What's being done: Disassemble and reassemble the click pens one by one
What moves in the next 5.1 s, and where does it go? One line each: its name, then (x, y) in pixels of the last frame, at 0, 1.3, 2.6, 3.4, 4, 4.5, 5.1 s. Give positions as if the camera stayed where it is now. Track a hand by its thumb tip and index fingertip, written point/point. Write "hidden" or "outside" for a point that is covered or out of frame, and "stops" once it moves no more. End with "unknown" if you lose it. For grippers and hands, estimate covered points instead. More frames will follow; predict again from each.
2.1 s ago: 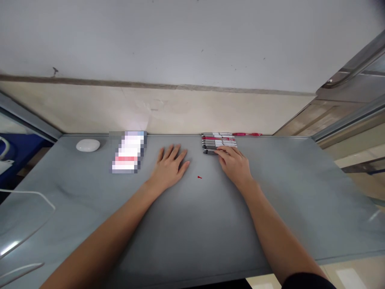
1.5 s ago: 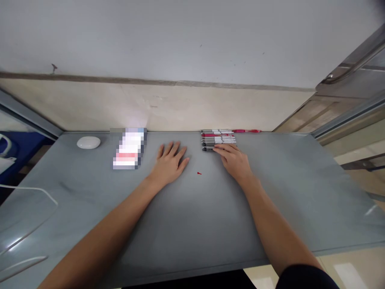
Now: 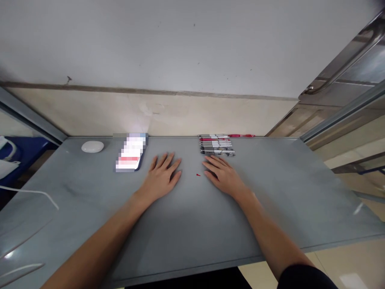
bunch of click pens: (216, 144) (209, 144) (214, 152) (209, 155) (203, 148) (194, 146) (189, 144)
white click pen with black grip: (217, 153) (213, 152) (209, 157) (200, 156) hidden hidden hidden
left hand: (179, 173)/(180, 160) (205, 153)/(206, 144) (200, 148)/(202, 144) (202, 147)/(200, 152) (207, 159)/(200, 143) (191, 155)/(194, 141) (186, 154)/(189, 140)
right hand: (207, 172)/(202, 163) (217, 145)/(212, 138) (217, 143)/(213, 145) (221, 153)/(216, 151) (213, 150)/(206, 144) (201, 150)/(198, 145) (198, 150)/(193, 144)

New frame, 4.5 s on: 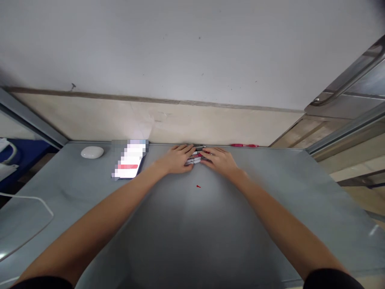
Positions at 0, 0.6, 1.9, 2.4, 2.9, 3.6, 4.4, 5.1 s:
bunch of click pens: (196, 155) (191, 153) (184, 150) stops
white click pen barrel: hidden hidden (177, 163) (177, 163) (183, 164) (189, 172) (196, 163) (194, 168)
gray pen grip section: hidden hidden (193, 161) (193, 161) (193, 162) (203, 159) (206, 155) (206, 156)
left hand: (192, 164)/(196, 149) (187, 163)/(191, 148) (180, 172)/(184, 161) (181, 180)/(184, 172) (180, 165)/(185, 165) (194, 166)/(198, 165) (201, 164)/(200, 164) (200, 164)/(200, 172)
right hand: (203, 160)/(200, 153) (200, 160)/(195, 153) (207, 173)/(203, 165) (206, 177)/(202, 170) (206, 176)/(201, 171) (208, 169)/(203, 166) (208, 151)/(212, 152) (208, 151)/(210, 152)

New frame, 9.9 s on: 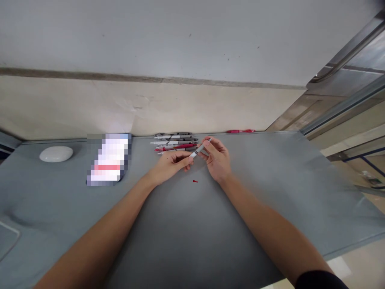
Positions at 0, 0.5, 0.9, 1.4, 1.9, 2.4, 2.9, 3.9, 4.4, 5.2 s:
white click pen barrel: (189, 160) (188, 163) (189, 159) (190, 159) (190, 160) (189, 160) (181, 167) (179, 163) stops
left hand: (195, 159)/(195, 162) (194, 159)/(195, 164) (194, 159)/(194, 165) (195, 162)/(195, 158) (194, 159)/(196, 162) (193, 160)/(194, 166) (191, 160)/(195, 155) (188, 155)/(190, 149) stops
right hand: (205, 142)/(207, 140) (205, 143)/(208, 139) (204, 143)/(206, 141) (206, 142)/(210, 143) (206, 142)/(209, 143) (206, 143)/(207, 140) (208, 140)/(210, 137) (205, 144)/(200, 144) (204, 145)/(200, 145) (199, 150)/(200, 147)

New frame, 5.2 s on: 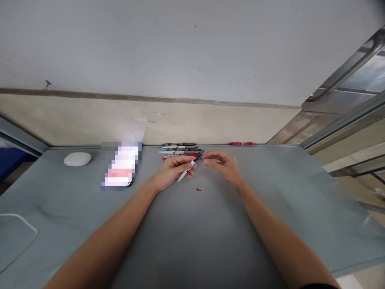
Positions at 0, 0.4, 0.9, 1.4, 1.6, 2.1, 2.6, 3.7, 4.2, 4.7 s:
white click pen barrel: (186, 171) (187, 173) (189, 173) (190, 170) (186, 165) (179, 167) (183, 166) (184, 166) (187, 170) (187, 169)
pen ink refill: (198, 157) (200, 162) (202, 163) (217, 155) (216, 157) (215, 161) (212, 163) (210, 166) (208, 168) (208, 169)
left hand: (194, 166)/(196, 160) (195, 169)/(198, 163) (196, 169)/(199, 166) (196, 163)/(198, 164) (191, 157)/(193, 157) (179, 158)/(183, 154) (182, 162)/(184, 155) (183, 162)/(184, 156) (188, 165)/(188, 159) (190, 164)/(186, 157)
right hand: (204, 160)/(204, 157) (207, 159)/(208, 155) (205, 162)/(208, 159) (228, 147)/(230, 146) (226, 149)/(227, 146) (223, 152)/(221, 147) (218, 155)/(215, 149) (214, 157)/(212, 152) (212, 159)/(209, 154) (211, 159)/(209, 155)

